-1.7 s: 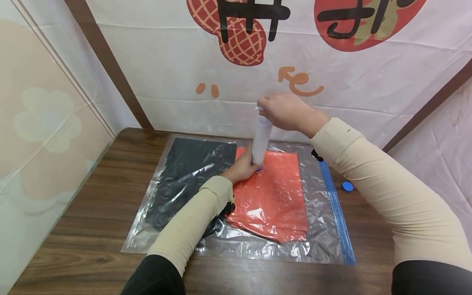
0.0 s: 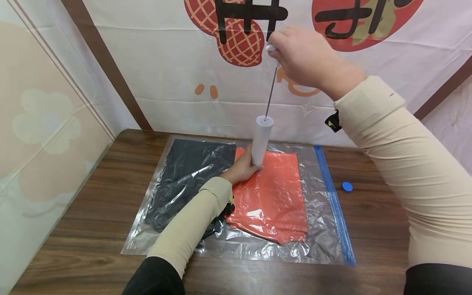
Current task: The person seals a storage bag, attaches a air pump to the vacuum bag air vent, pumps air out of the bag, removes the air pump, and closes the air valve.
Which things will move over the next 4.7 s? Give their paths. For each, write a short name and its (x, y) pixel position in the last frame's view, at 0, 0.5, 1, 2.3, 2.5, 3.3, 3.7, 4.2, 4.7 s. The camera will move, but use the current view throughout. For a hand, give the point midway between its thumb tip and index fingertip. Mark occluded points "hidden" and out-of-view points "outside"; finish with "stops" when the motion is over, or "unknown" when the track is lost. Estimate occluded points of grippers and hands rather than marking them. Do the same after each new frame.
right hand: (263, 53) (253, 102) (252, 115) (265, 41) (261, 63) (252, 115) (255, 109) (263, 64) (270, 36)

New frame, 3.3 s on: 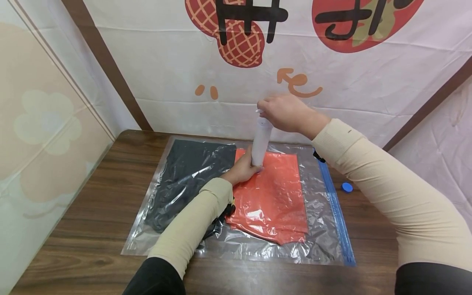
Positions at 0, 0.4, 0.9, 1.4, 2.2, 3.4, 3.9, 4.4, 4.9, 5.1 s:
right hand: (253, 116) (256, 110) (263, 65) (270, 37) (255, 98) (257, 89) (268, 47) (265, 46) (253, 99) (253, 111)

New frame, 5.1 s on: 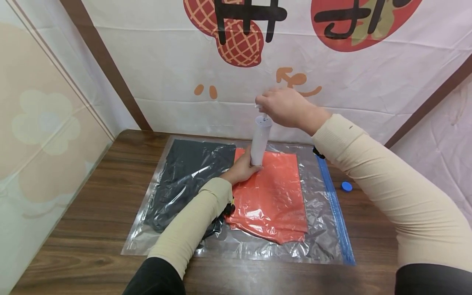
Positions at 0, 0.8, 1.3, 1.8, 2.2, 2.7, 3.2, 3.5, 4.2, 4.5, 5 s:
right hand: (252, 111) (257, 82) (266, 46) (263, 53) (255, 98) (251, 115) (255, 77) (260, 51) (254, 75) (252, 102) (250, 115)

